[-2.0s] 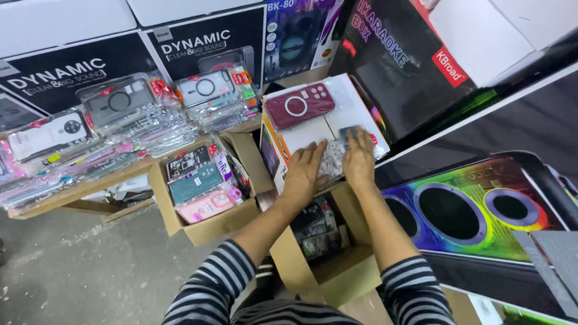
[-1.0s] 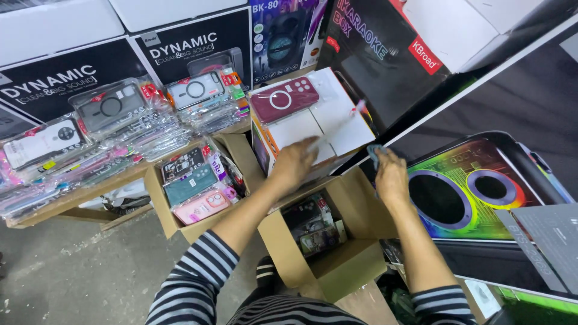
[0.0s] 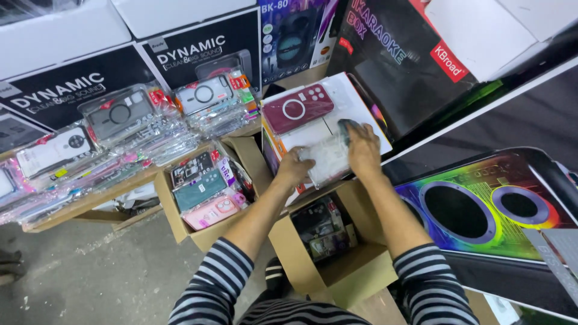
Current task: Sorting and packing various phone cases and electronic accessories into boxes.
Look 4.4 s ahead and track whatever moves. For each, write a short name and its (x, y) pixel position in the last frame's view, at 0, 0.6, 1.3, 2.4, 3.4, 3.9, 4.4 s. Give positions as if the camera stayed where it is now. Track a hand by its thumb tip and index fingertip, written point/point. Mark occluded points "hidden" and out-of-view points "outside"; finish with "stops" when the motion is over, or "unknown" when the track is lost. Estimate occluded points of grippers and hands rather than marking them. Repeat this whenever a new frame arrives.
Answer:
gray-blue cleaning cloth: (347, 129) (371, 138) (389, 151) (389, 151) (355, 121) hidden hidden
white patterned phone case in wrapper: (327, 157) (330, 149) (358, 213) (324, 229) stops
maroon phone case with white ring: (298, 107) (298, 107) (298, 107) (298, 107) (305, 99) (338, 148) (340, 150)
left hand: (312, 161)/(307, 150) (310, 179)/(307, 159) (339, 258)/(334, 244) (327, 245)/(320, 224) (297, 123)/(292, 84) (327, 164)/(319, 131) (326, 174)/(310, 137)
right hand: (352, 141)/(344, 123) (383, 135)/(384, 123) (408, 232)/(409, 219) (392, 215)/(390, 202) (356, 136)/(350, 129) (323, 166)/(313, 151) (323, 167)/(312, 154)

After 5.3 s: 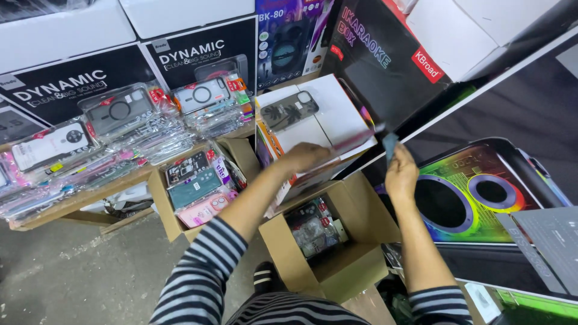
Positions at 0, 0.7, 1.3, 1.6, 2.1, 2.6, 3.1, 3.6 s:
gray-blue cleaning cloth: (390, 147) (293, 136) (352, 131) (362, 134) stops
maroon phone case with white ring: (341, 146) (321, 143) (318, 145) (316, 149) (352, 170) (363, 212) (334, 221) (318, 250)
left hand: (334, 156)/(328, 156) (291, 146)/(288, 135) (291, 144)/(293, 133) (291, 155)/(288, 142) (345, 213)/(360, 199) (360, 274)/(367, 248) (331, 263)/(325, 248) (318, 282)/(310, 261)
right hand: (395, 161)/(389, 148) (301, 146)/(290, 136) (356, 142)/(350, 133) (367, 129)/(367, 117) (375, 170)/(382, 158) (400, 227)/(407, 217) (387, 239)/(387, 235) (382, 257)/(383, 244)

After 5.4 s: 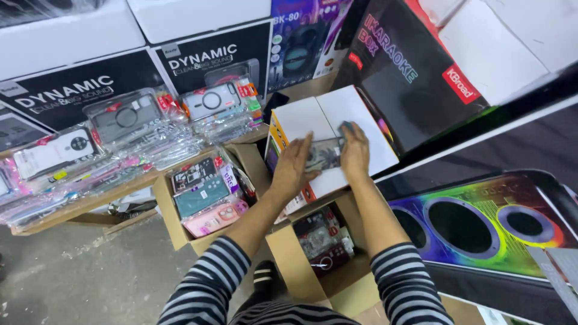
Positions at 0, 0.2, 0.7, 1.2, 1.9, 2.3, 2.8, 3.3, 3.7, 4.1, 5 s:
gray-blue cleaning cloth: (347, 129) (348, 141) (385, 164) (306, 151) (365, 136) (365, 148) stops
gray palm-print phone case: (324, 153) (326, 156) (342, 157) (332, 153) (322, 151) (361, 169) (368, 245) (358, 244) (340, 249) (336, 272) hidden
left hand: (317, 171)/(310, 131) (318, 172)/(319, 148) (335, 174)/(326, 159) (305, 162)/(304, 148) (302, 156)/(299, 146) (334, 189)/(347, 181) (346, 255)/(338, 238) (335, 259)/(329, 239) (322, 264)/(314, 246) (317, 262)/(312, 248) (150, 194)/(151, 180)
right hand: (345, 138)/(340, 125) (355, 146)/(350, 129) (392, 179)/(384, 165) (317, 159)/(303, 151) (366, 149)/(363, 136) (401, 161)/(379, 160) (395, 237)/(397, 231) (379, 237)/(386, 233) (371, 245)/(379, 239) (382, 210)/(379, 201) (189, 159)/(184, 149)

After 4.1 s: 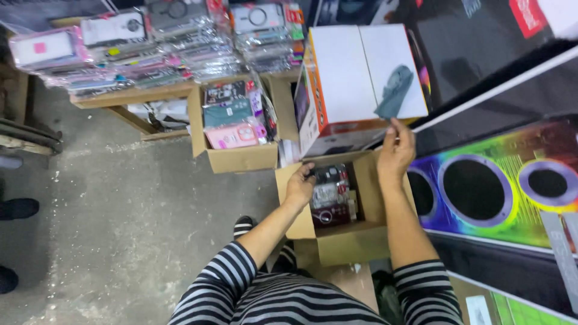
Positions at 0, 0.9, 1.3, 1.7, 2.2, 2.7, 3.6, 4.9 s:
gray phone case with black ring in wrapper: (176, 11) (176, 11) (176, 11) (171, 13) (176, 8) (175, 7) (173, 1) outside
left hand: (314, 178)/(313, 165) (179, 72)/(182, 60) (144, 29)/(146, 14) (134, 6)/outside (131, 4)/outside outside outside outside
right hand: (390, 130)/(391, 120) (219, 39)/(217, 27) (199, 38)/(200, 37) (186, 22)/(191, 24) (177, 14)/(181, 18) (168, 5)/(172, 13) outside outside

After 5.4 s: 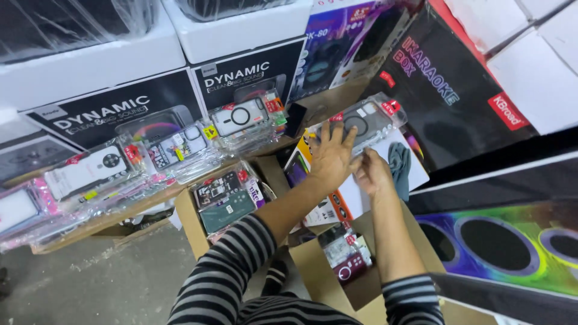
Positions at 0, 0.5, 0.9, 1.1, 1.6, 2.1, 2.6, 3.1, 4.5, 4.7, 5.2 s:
gray-blue cleaning cloth: (399, 168) (397, 155) (443, 185) (445, 184) (379, 178) (382, 167) (383, 162) (415, 200) (384, 167) (361, 174) (404, 172)
gray phone case with black ring in wrapper: (358, 125) (358, 123) (393, 161) (373, 185) (367, 193) (370, 186) (366, 185) (368, 180) (354, 177) (361, 181) (362, 183)
left hand: (355, 157)/(354, 128) (354, 156)/(351, 127) (381, 202)/(387, 160) (365, 217)/(370, 178) (362, 220)/(359, 176) (363, 215)/(361, 172) (365, 220)/(364, 195) (371, 217)/(369, 200) (357, 202)/(356, 188) (356, 200)/(354, 188) (361, 199)/(361, 187)
right hand: (368, 146)/(365, 151) (389, 172)/(390, 159) (447, 183)/(458, 170) (444, 198)/(456, 177) (379, 191)/(376, 172) (383, 181)/(379, 165) (390, 179)/(386, 163) (423, 220)/(419, 205) (393, 195)/(390, 180) (381, 201)/(372, 187) (420, 193)/(412, 179)

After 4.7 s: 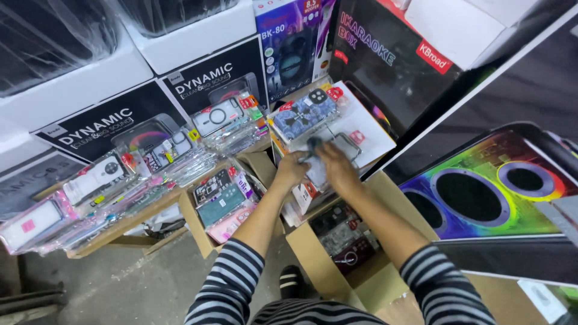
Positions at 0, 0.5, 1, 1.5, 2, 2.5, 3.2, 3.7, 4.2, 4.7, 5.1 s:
gray-blue cleaning cloth: (315, 144) (362, 139) (366, 127) (373, 132) (373, 132) (373, 132) (373, 132) (356, 113) (401, 116) (333, 137) (324, 137)
gray phone case with black ring in wrapper: (332, 158) (332, 159) (329, 168) (363, 193) (362, 230) (348, 246) stops
blue patterned phone case in wrapper: (304, 114) (304, 114) (304, 114) (304, 114) (304, 114) (304, 114) (304, 114) (308, 100) (341, 122) (329, 155) (338, 152)
left hand: (308, 166)/(308, 157) (309, 163)/(311, 153) (301, 183)/(304, 167) (353, 232)/(343, 208) (342, 247)/(338, 238) (343, 259)/(330, 246) (317, 172)/(317, 157) (302, 126)/(288, 89) (324, 150)/(321, 104) (332, 177)/(313, 136) (331, 177)/(321, 140)
right hand: (326, 161)/(316, 149) (370, 151)/(361, 139) (378, 121)/(376, 117) (394, 186)/(400, 171) (398, 225)/(398, 221) (402, 243)/(408, 226) (374, 158)/(369, 146) (345, 126)/(352, 119) (394, 122)/(401, 104) (338, 149)/(331, 138) (332, 152)/(323, 142)

